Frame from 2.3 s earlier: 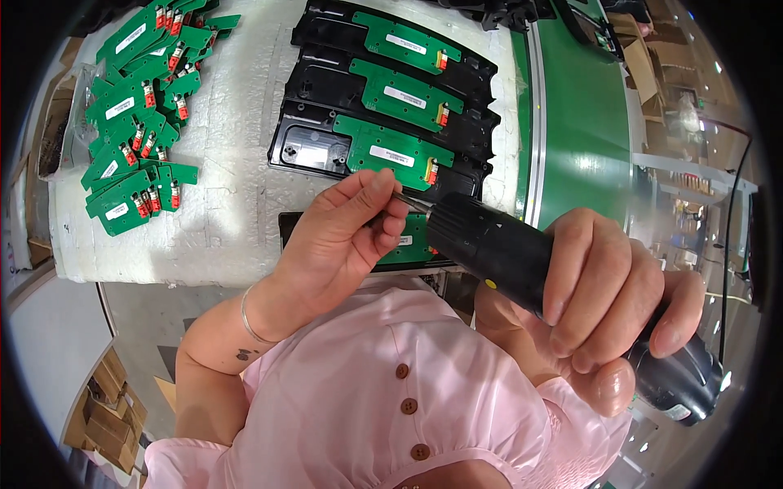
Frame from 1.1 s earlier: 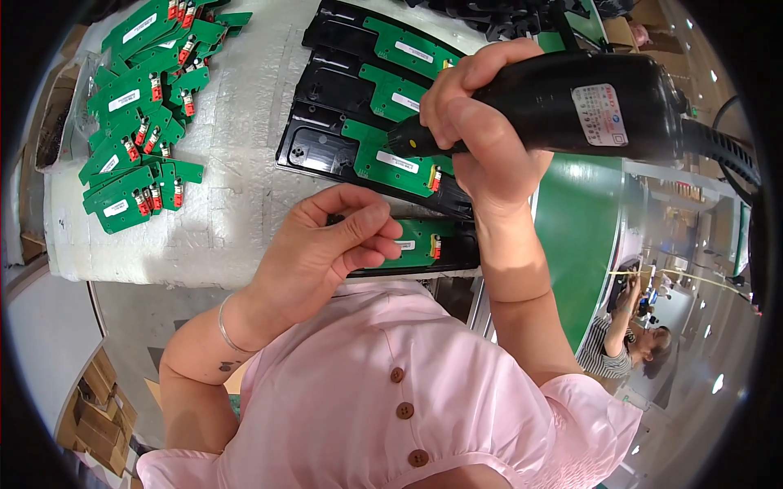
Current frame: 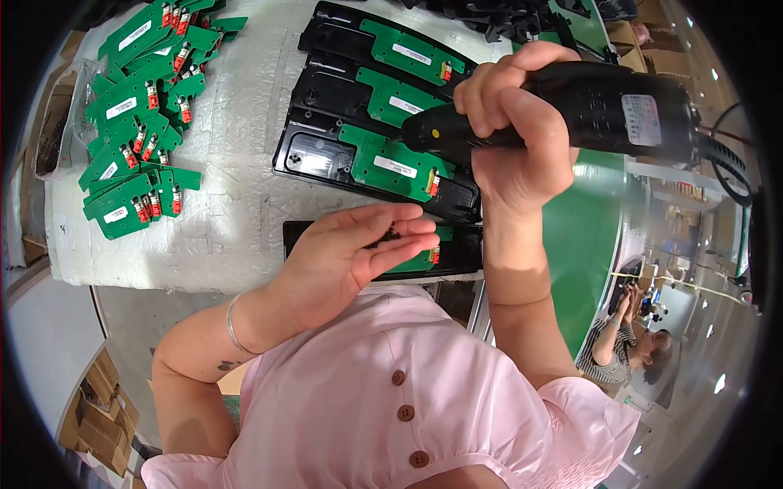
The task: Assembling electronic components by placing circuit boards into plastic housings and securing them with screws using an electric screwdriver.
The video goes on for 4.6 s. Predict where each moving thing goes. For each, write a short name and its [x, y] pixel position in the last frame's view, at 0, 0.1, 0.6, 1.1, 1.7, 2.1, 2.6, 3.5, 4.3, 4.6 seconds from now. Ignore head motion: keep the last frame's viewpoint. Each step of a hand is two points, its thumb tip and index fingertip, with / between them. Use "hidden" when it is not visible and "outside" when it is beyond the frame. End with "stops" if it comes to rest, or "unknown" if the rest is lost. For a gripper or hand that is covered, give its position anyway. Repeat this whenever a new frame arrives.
black electric screwdriver: [557, 112] [555, 110] [530, 78] [593, 245] [540, 89] [489, 47] [510, 45] [638, 362] [598, 361] [600, 363]
handful of small black screws: [387, 236] [389, 241] hidden hidden [369, 238] [370, 253] hidden hidden hidden hidden
left hand: [381, 199]/[414, 203] [387, 211]/[414, 210] [387, 203]/[409, 206] [361, 168]/[379, 166] [365, 186]/[409, 200] [371, 222]/[403, 222] [422, 297]/[426, 315] [410, 219]/[414, 232] [418, 219]/[434, 217] [418, 240]/[423, 252]
right hand: [522, 101]/[524, 48] [513, 96]/[514, 46] [462, 77]/[469, 49] [658, 321]/[717, 269] [473, 83]/[479, 10] [409, 53]/[411, 16] [432, 52]/[431, 13] [620, 377]/[638, 348] [580, 375]/[600, 348] [579, 397]/[615, 381]

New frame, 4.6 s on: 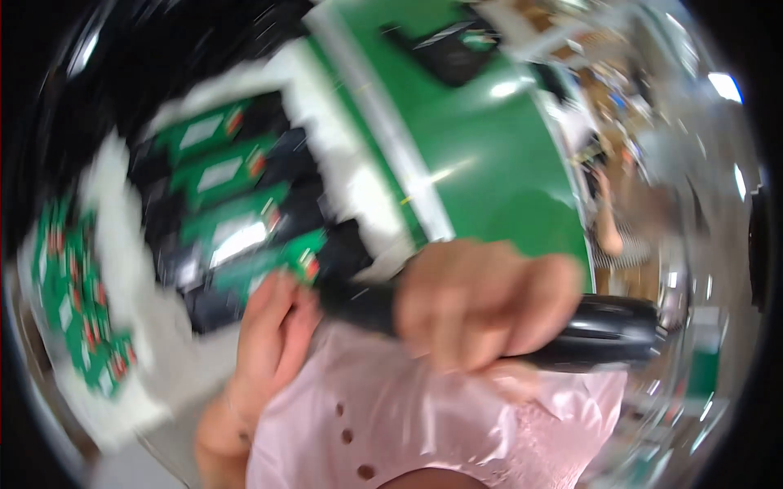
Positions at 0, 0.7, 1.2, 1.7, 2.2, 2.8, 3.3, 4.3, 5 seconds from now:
black electric screwdriver: [495, 320] [369, 271] [404, 286] [410, 296] [342, 230] [316, 215] [414, 270] [345, 192] [266, 187]
handful of small black screws: hidden hidden hidden hidden [311, 322] [283, 303] [279, 291] [308, 305] hidden
left hand: [285, 276]/[298, 283] [292, 290]/[319, 281] [276, 272]/[296, 262] [278, 270]/[299, 275] [302, 292]/[337, 280] [303, 288]/[310, 282] [292, 275]/[304, 269] [299, 275]/[324, 275] [297, 303]/[305, 304]
right hand: [491, 379]/[535, 338] [424, 285]/[408, 214] [482, 348]/[517, 276] [476, 368]/[525, 302] [353, 229]/[312, 164] [288, 227]/[278, 177] [482, 330]/[523, 261] [320, 198]/[291, 129] [248, 229]/[251, 211]

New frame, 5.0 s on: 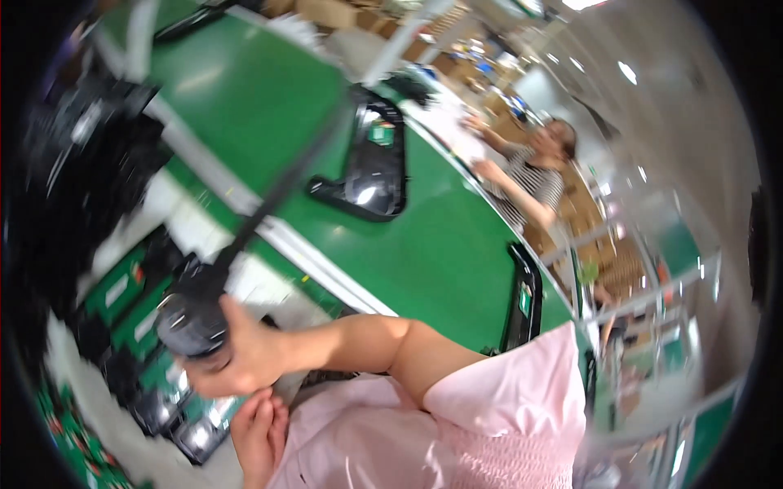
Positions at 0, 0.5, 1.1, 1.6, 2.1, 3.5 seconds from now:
black electric screwdriver: [196, 328] [353, 353] [365, 353] [336, 297] [335, 275] [271, 298]
handful of small black screws: hidden hidden hidden [277, 388] [279, 369] hidden
left hand: [264, 399]/[271, 398] [225, 394]/[238, 378] [259, 380]/[254, 352] [259, 370]/[284, 355] [263, 357]/[283, 338] [200, 364]/[204, 354]
right hand: [198, 364]/[194, 351] [305, 420]/[277, 391] [320, 413]/[296, 389] [288, 341]/[280, 304] [288, 313]/[283, 280] [263, 299]/[238, 253]

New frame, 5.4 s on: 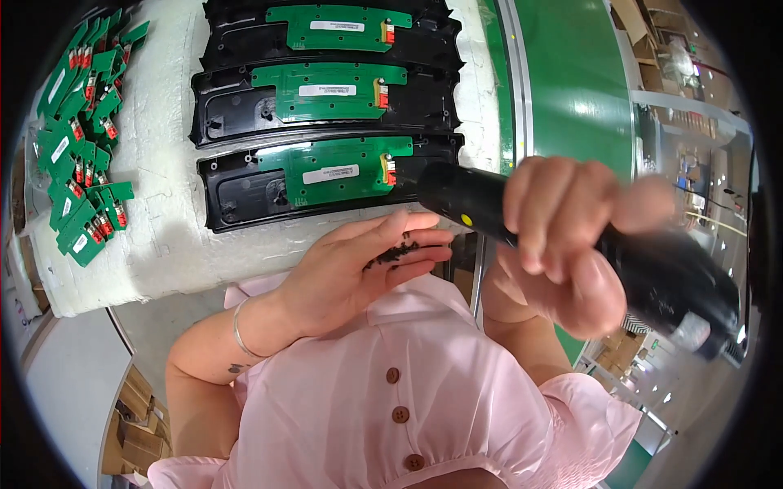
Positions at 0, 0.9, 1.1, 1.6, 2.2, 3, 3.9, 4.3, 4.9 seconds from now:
black electric screwdriver: [585, 244] [543, 236] [546, 237] [627, 296] [583, 283] [498, 156] [614, 250] [480, 224] [451, 244]
handful of small black screws: [393, 254] [350, 238] [335, 239] hidden hidden hidden hidden [315, 254] [313, 249]
left hand: [400, 207]/[435, 224] [384, 236]/[400, 228] [364, 235]/[378, 224] [307, 180]/[327, 175] [331, 206]/[376, 216] [330, 216]/[339, 214] [352, 238]/[364, 229] [340, 248]/[354, 244] [336, 242]/[356, 237]
right hand: [591, 284]/[649, 225] [489, 237]/[528, 172] [445, 223]/[491, 168] [578, 368]/[606, 300] [536, 342]/[560, 256] [422, 188]/[476, 87] [547, 270]/[593, 162] [475, 234]/[493, 128] [402, 244]/[433, 167]

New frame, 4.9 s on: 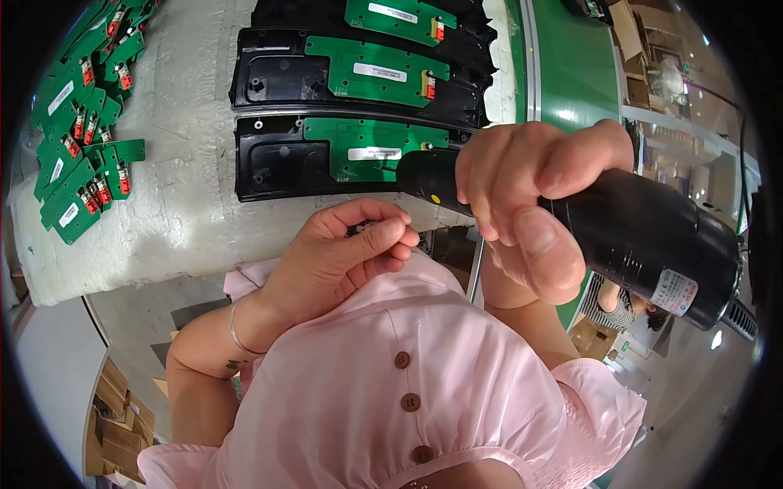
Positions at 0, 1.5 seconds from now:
black electric screwdriver: [581, 222] [558, 286]
left hand: [387, 222]/[405, 218] [371, 191]/[404, 196]
right hand: [533, 220]/[575, 165] [614, 347]/[673, 307]

